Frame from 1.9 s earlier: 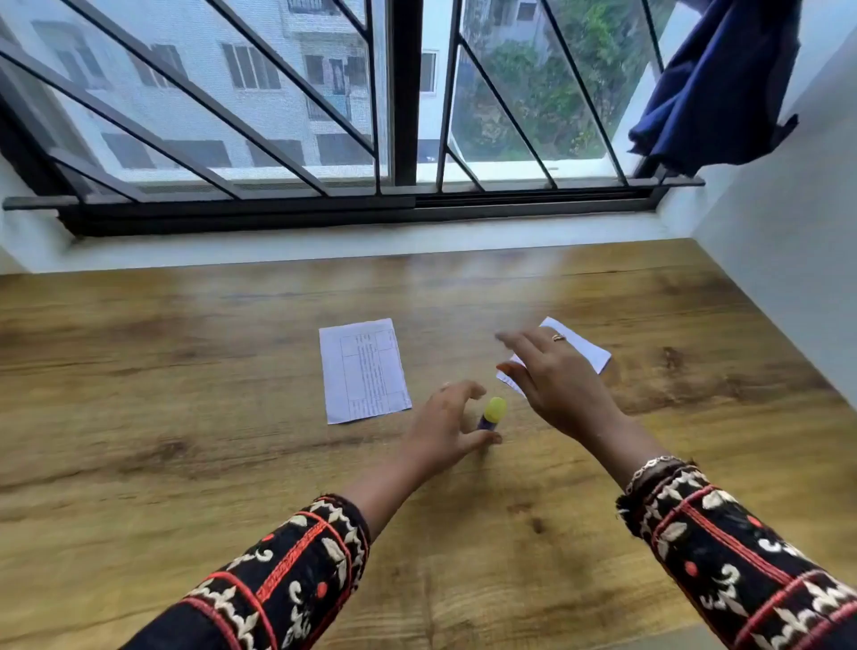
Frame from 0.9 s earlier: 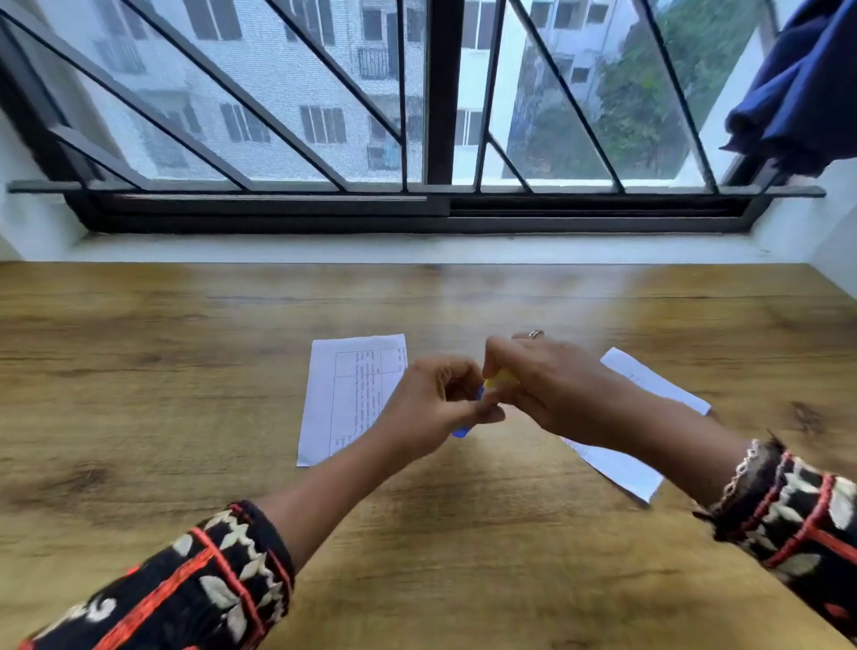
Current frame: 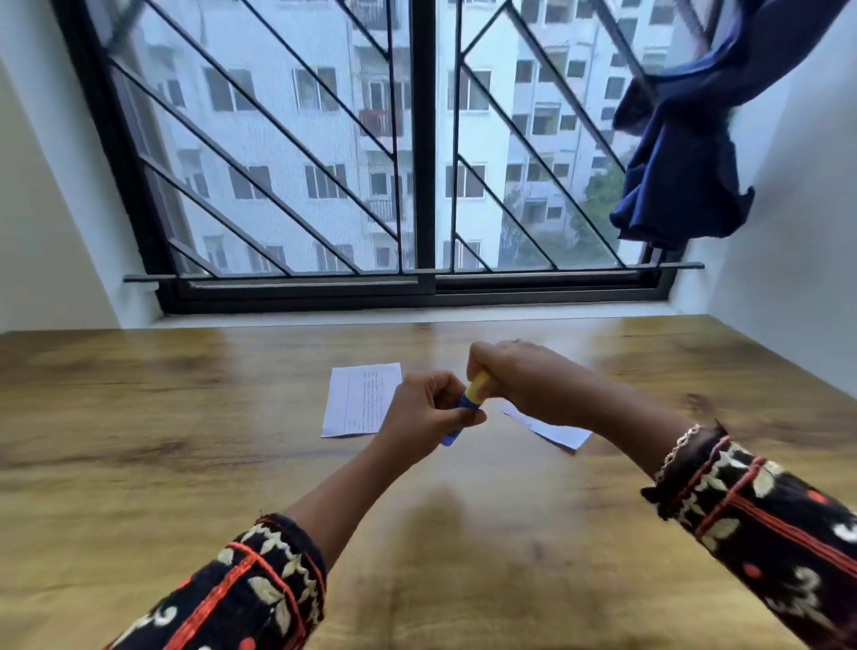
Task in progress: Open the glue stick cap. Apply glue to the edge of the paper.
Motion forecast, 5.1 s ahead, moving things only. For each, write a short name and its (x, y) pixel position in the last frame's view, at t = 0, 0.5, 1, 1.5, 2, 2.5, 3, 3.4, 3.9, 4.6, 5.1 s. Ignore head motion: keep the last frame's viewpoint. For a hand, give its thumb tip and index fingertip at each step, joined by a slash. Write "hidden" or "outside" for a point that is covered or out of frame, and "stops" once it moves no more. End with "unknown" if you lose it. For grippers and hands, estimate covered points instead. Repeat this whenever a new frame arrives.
blue glue stick: (459, 414) (443, 414) (421, 410) (450, 421) (450, 429) (450, 433) (463, 443) (468, 450) (481, 435) (480, 448) (476, 456)
yellow glue stick cap: (479, 386) (461, 404) (441, 395) (464, 410) (462, 419) (519, 407) (544, 453) (543, 472) stops
left hand: (485, 416)/(477, 409) (467, 426)/(452, 422) (449, 422)/(423, 422) (468, 436)/(459, 427) (468, 447)/(451, 440) (467, 439)/(457, 434) (478, 445)/(469, 440) (486, 448)/(474, 443) (501, 427)/(491, 428) (496, 444)/(495, 436) (490, 453)/(489, 444)
right hand: (478, 384)/(471, 374) (456, 389)/(459, 392) (422, 381)/(440, 386) (437, 392)/(465, 399) (447, 409)/(456, 405) (519, 411)/(493, 403) (544, 468)/(536, 448) (545, 488)/(539, 455) (493, 465)/(480, 446) (495, 477)/(475, 459) (485, 469)/(469, 466)

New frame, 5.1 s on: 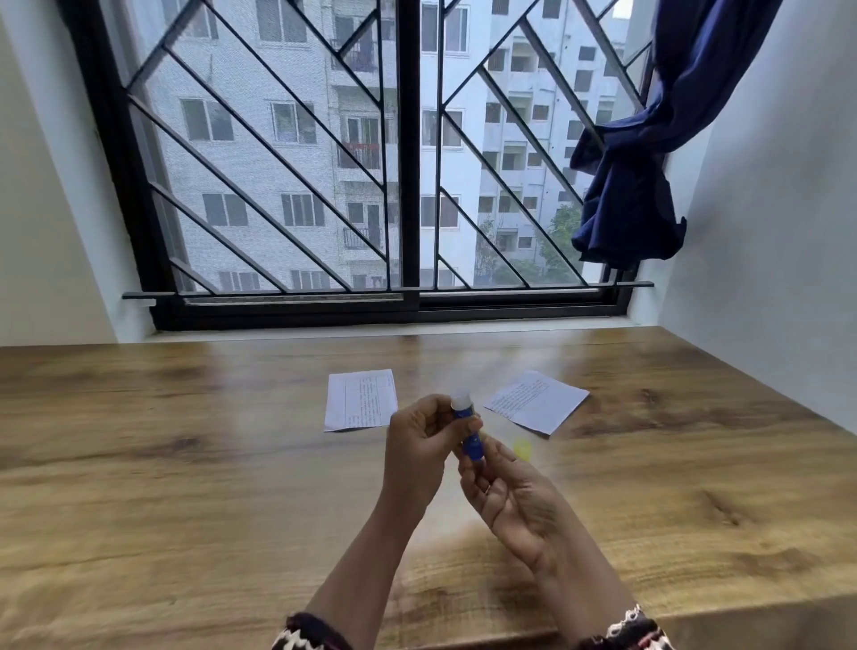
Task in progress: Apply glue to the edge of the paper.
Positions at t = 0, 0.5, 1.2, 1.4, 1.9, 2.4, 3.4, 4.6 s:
blue glue stick: (467, 426) (471, 420) (473, 413) (480, 420) (479, 419) (479, 422) (570, 370) (565, 379)
white printed paper sheet: (537, 402) (537, 402) (537, 402) (537, 402) (537, 402) (537, 402) (537, 402) (489, 392)
left hand: (478, 424)/(477, 415) (481, 417)/(479, 407) (480, 409)/(483, 396) (484, 420)/(490, 402) (486, 418)/(493, 403) (491, 417)/(495, 405) (490, 378)/(488, 383) (433, 383)/(438, 374)
right hand: (475, 436)/(461, 438) (483, 427)/(463, 444) (493, 425)/(463, 435) (493, 414)/(474, 455) (492, 414)/(471, 448) (493, 426)/(469, 446) (571, 383)/(560, 389) (568, 394)/(562, 389)

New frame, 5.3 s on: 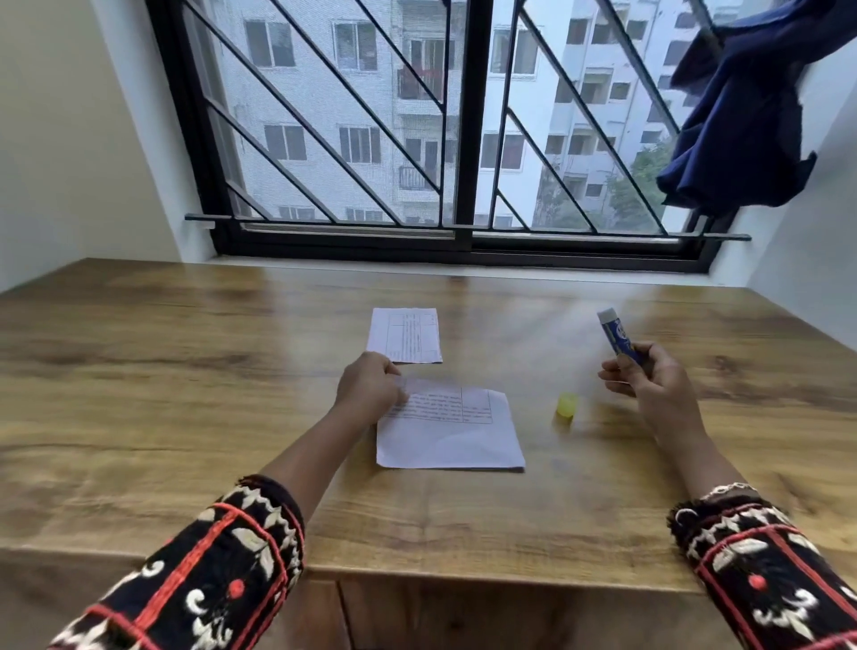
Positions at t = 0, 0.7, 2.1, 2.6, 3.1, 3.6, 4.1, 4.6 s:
blue glue stick: (620, 339) (554, 309) (398, 366) (422, 370) (468, 371) (505, 370) (509, 377) (516, 402)
white printed paper sheet: (449, 426) (466, 430) stops
left hand: (402, 396)/(396, 382) (483, 447)/(459, 407) stops
right hand: (622, 358)/(619, 350) (575, 305)/(566, 305) (391, 357)/(402, 360) (418, 360)/(427, 363) (464, 360)/(470, 364) (501, 361)/(504, 366) (502, 368)/(506, 371) (511, 393)/(513, 398)

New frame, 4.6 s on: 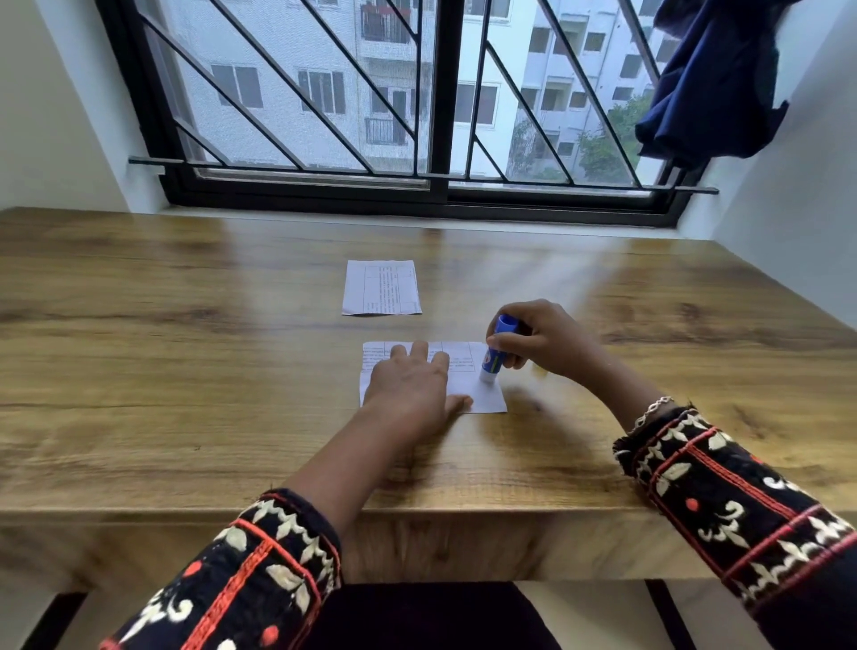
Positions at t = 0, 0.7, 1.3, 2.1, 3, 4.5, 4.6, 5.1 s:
blue glue stick: (498, 348) (507, 373) (544, 338) (531, 318) (477, 294) (475, 321) (477, 324) (485, 358)
left hand: (469, 390)/(438, 357) (467, 389)/(439, 354) (433, 376)/(434, 355) (430, 364)/(439, 338) (450, 382)/(453, 349) stops
right hand: (493, 339)/(495, 344) (499, 366)/(500, 369) (557, 324)/(540, 328) (543, 305)/(533, 307) (474, 293)/(472, 289) (469, 320)/(470, 315) (470, 324)/(471, 319) (478, 358)/(474, 353)

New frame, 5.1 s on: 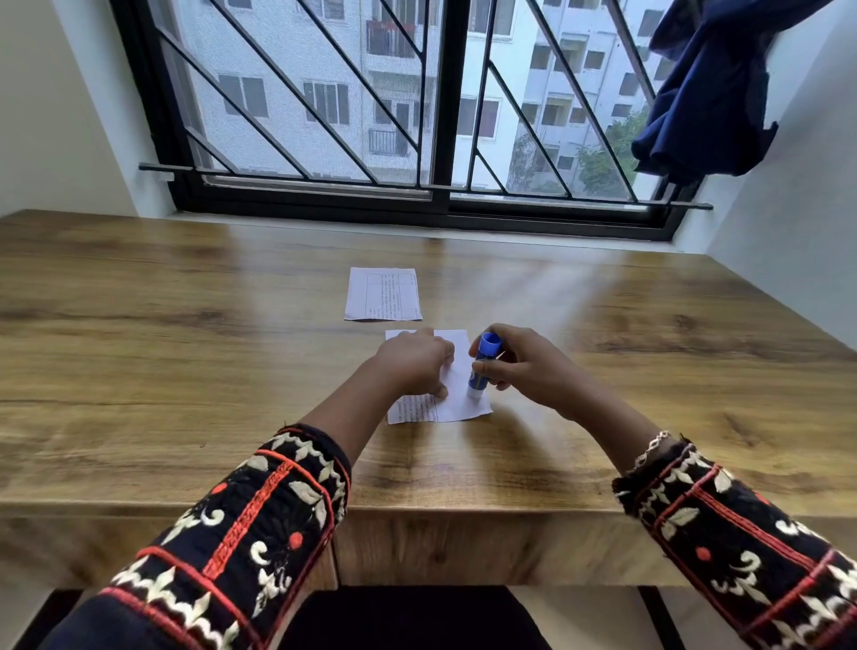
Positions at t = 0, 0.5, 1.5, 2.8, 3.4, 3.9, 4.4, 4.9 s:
blue glue stick: (483, 363) (495, 380) (512, 323) (490, 332) (491, 359) (497, 379) (530, 375) (582, 372)
left hand: (445, 390)/(448, 356) (449, 391)/(444, 356) (439, 382)/(444, 359) (445, 378)/(453, 362) (446, 381)/(453, 362) (445, 380)/(453, 363) (444, 381)/(454, 362) (446, 373)/(450, 355)
right hand: (476, 362)/(473, 358) (489, 378)/(485, 372) (505, 317)/(505, 314) (481, 327)/(484, 324) (484, 357)/(482, 352) (488, 376)/(486, 370) (531, 376)/(533, 367) (587, 393)/(578, 370)

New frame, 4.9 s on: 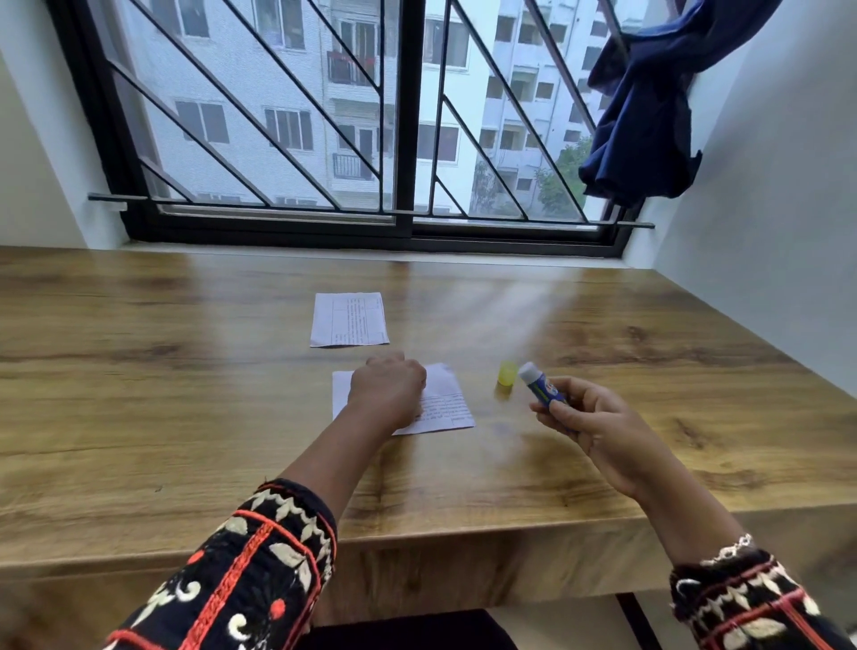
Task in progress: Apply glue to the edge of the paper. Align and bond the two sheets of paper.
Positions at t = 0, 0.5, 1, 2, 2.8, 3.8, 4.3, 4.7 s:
blue glue stick: (542, 387) (594, 361) (591, 372) (588, 361) stops
white printed paper sheet: (426, 401) (426, 401) (426, 401) (426, 401) (426, 401) (426, 401) (426, 401) (402, 404)
white printed paper sheet: (349, 319) (349, 319) (349, 319) (349, 319) (339, 299) (418, 277) (442, 323) (515, 377)
left hand: (413, 395)/(418, 378) (415, 396)/(418, 381) (414, 398)/(417, 382) (410, 396)/(412, 383) (406, 391)/(411, 379) (409, 240)/(392, 219) (414, 257)/(415, 280) (418, 372)/(406, 347)
right hand: (548, 407)/(539, 386) (582, 381)/(588, 357) (579, 392)/(592, 371) (380, 331)/(372, 324) (370, 305)/(371, 311) (479, 270)/(475, 274) (501, 292)/(499, 287) (558, 333)/(549, 332)

